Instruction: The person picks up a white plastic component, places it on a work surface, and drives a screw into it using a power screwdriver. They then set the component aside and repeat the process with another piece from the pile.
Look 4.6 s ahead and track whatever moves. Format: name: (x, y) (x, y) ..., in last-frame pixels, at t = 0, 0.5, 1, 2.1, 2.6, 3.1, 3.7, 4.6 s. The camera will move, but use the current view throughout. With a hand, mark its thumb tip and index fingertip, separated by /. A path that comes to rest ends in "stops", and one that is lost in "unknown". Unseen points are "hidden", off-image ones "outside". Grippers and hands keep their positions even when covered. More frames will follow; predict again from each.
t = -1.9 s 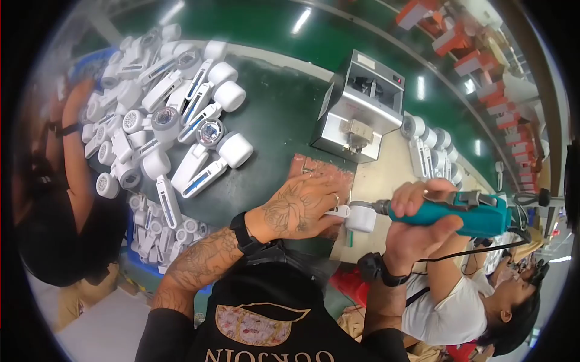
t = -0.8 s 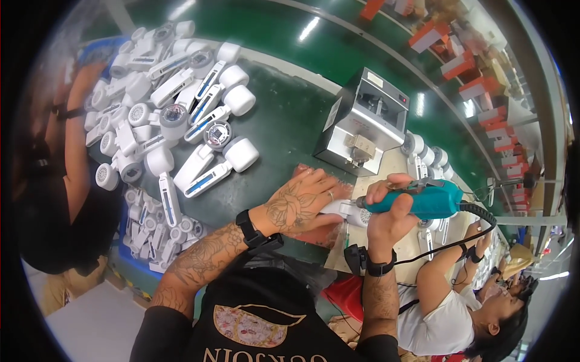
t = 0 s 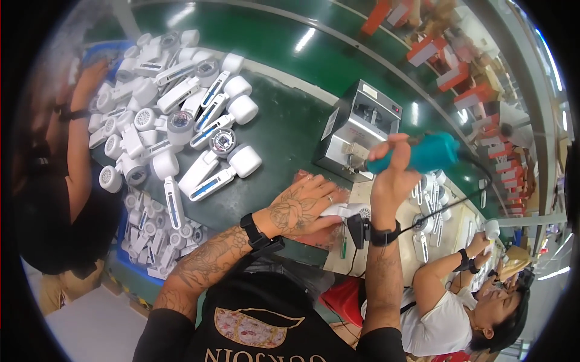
teal power screwdriver: (412, 156) (417, 205) (401, 218) (406, 277) (409, 302) (407, 293) (405, 285) (419, 242)
white plastic handheld fan: (341, 212) (343, 213) (338, 212) (147, 89) hidden hidden hidden hidden
white plastic handheld fan: hidden hidden hidden hidden hidden hidden (374, 220) (346, 226)
left hand: (338, 219)/(344, 196) (335, 217)/(344, 194) (334, 218)/(343, 198) (166, 88)/(161, 76) (406, 233)/(397, 224) (395, 207)/(394, 184) (385, 207)/(379, 195) (340, 230)/(342, 215)
right hand: (405, 142)/(392, 138) (411, 199)/(395, 183) (390, 217)/(379, 204) (418, 286)/(402, 255) (393, 313)/(389, 282) (395, 305)/(386, 275) (393, 296)/(385, 266) (421, 250)/(397, 216)

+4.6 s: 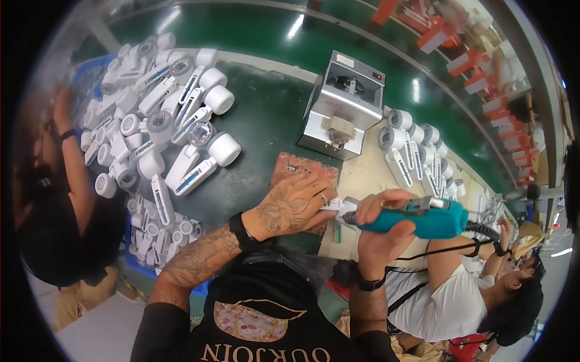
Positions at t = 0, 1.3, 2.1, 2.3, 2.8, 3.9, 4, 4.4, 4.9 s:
teal power screwdriver: (412, 220) (398, 208) (387, 115) (381, 116) (396, 166) (387, 127) (404, 161) (391, 186) (392, 182)
white plastic handheld fan: (336, 207) (333, 208) (327, 189) (327, 188) (330, 189) (326, 189) (331, 190) (328, 189) (324, 191)
left hand: (330, 212)/(331, 196) (331, 214)/(329, 196) (329, 201)/(334, 176) (328, 200)/(334, 175) (329, 201)/(331, 175) (321, 199)/(331, 175) (322, 197)/(333, 173) (322, 198)/(331, 175) (320, 198)/(330, 180)
right hand: (413, 230)/(387, 191) (394, 219)/(375, 176) (371, 106)/(363, 101) (367, 114)/(359, 112) (381, 162)/(369, 150) (376, 120)/(365, 118) (392, 152)/(376, 140) (381, 191)/(369, 172) (383, 182)/(370, 173)

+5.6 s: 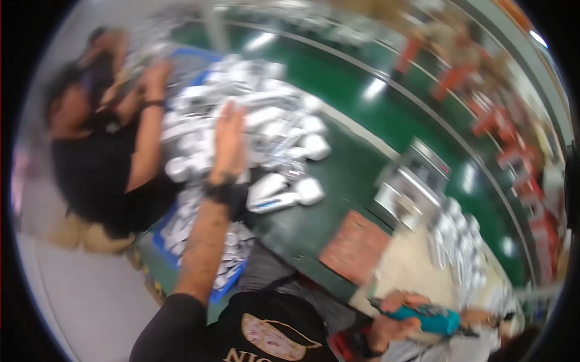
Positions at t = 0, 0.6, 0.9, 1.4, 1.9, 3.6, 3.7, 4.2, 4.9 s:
teal power screwdriver: (420, 317) (417, 338) (424, 319) (451, 283) (440, 198) (444, 204) (442, 203) (438, 257) (425, 258)
white plastic handheld fan: (439, 240) (437, 234) (422, 258) (388, 249) (377, 246) (375, 249) (376, 249) (380, 249) (376, 245)
left hand: (240, 113)/(239, 105) (434, 256)/(435, 237) (409, 262)/(417, 248) (376, 255)/(382, 241) (375, 261)/(386, 249) (371, 255)/(382, 238) (371, 255)/(382, 239) (372, 255)/(382, 238) (368, 251)/(381, 234)
right hand: (413, 319)/(409, 297) (401, 343)/(404, 316) (413, 325)/(412, 298) (451, 289)/(438, 258) (430, 187)/(425, 181) (436, 195)/(429, 190) (435, 193)/(427, 189) (428, 257)/(423, 236) (411, 253)/(406, 246)

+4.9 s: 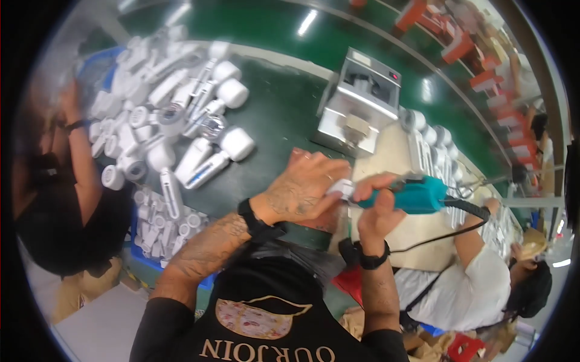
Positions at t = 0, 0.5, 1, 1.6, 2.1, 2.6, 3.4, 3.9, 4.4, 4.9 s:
teal power screwdriver: (405, 195) (427, 264) (410, 267) (415, 279) (426, 249) (402, 226) (403, 235) (407, 241) (412, 238) (414, 242)
white plastic handheld fan: (340, 189) (191, 80) hidden hidden hidden hidden hidden hidden hidden hidden
white plastic handheld fan: (415, 138) (415, 138) (415, 138) (416, 137) (402, 187) (369, 202) (363, 203) (366, 204) (366, 201) (364, 209)
left hand: (336, 195)/(346, 172) (186, 117)/(184, 97) (344, 160)/(351, 145) (423, 143)/(404, 139) (400, 193)/(388, 176) (357, 206)/(361, 190) (353, 211)/(359, 191) (352, 209)/(358, 193) (352, 210)/(360, 192) (352, 214)/(358, 196)
right hand: (385, 191)/(378, 182) (435, 273)/(422, 238) (396, 280)/(393, 243) (398, 288)/(402, 260) (413, 253)/(412, 233) (387, 224)/(388, 209) (390, 241)/(389, 210) (395, 247)/(391, 215) (403, 244)/(391, 218) (406, 248)/(391, 219)

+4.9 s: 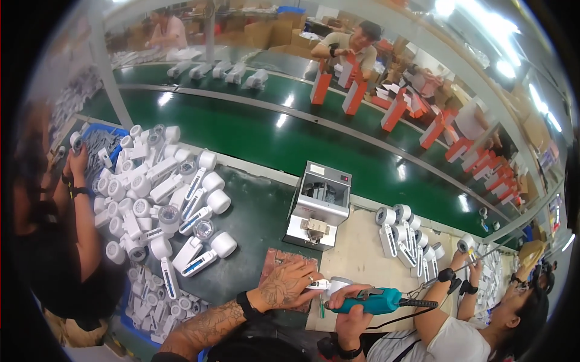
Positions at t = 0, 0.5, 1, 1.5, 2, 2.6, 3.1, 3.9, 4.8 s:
teal power screwdriver: (369, 302) (387, 280) (379, 277) (373, 274) (373, 276) (370, 279) (395, 277) (346, 215) (353, 243)
white plastic handheld fan: (326, 285) (322, 278) (318, 284) (318, 282) (320, 283) (319, 281) (320, 283) (305, 272) (304, 270)
left hand: (319, 291)/(322, 276) (319, 284)/(314, 272) (319, 290)/(313, 279) (320, 288)/(314, 278) (319, 290)/(312, 280) (319, 292)/(319, 276) (317, 283)/(314, 271) (308, 282)/(312, 261) (309, 280)/(312, 258)
right hand: (359, 308)/(349, 289) (386, 288)/(369, 261) unknown

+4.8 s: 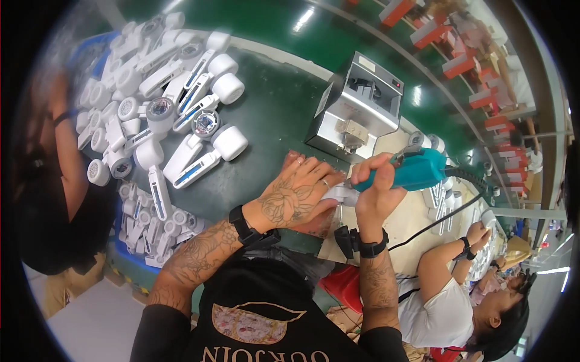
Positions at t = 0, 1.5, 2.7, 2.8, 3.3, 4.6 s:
teal power screwdriver: (403, 172) (404, 196) (400, 272) (409, 282) (412, 289) (392, 242)
white plastic handheld fan: (418, 145) (418, 145) (418, 145) (418, 145) (420, 162) (354, 220)
left hand: (332, 204)/(340, 177) (328, 198)/(338, 177) (266, 113)/(272, 105) (401, 192)/(394, 185) (426, 168)/(406, 161) (341, 224)/(344, 207)
right hand: (389, 164)/(375, 162) (388, 188)/(376, 183) (385, 284)/(376, 248) (394, 293)/(387, 260) (398, 296)/(395, 268) (381, 245)/(375, 219)

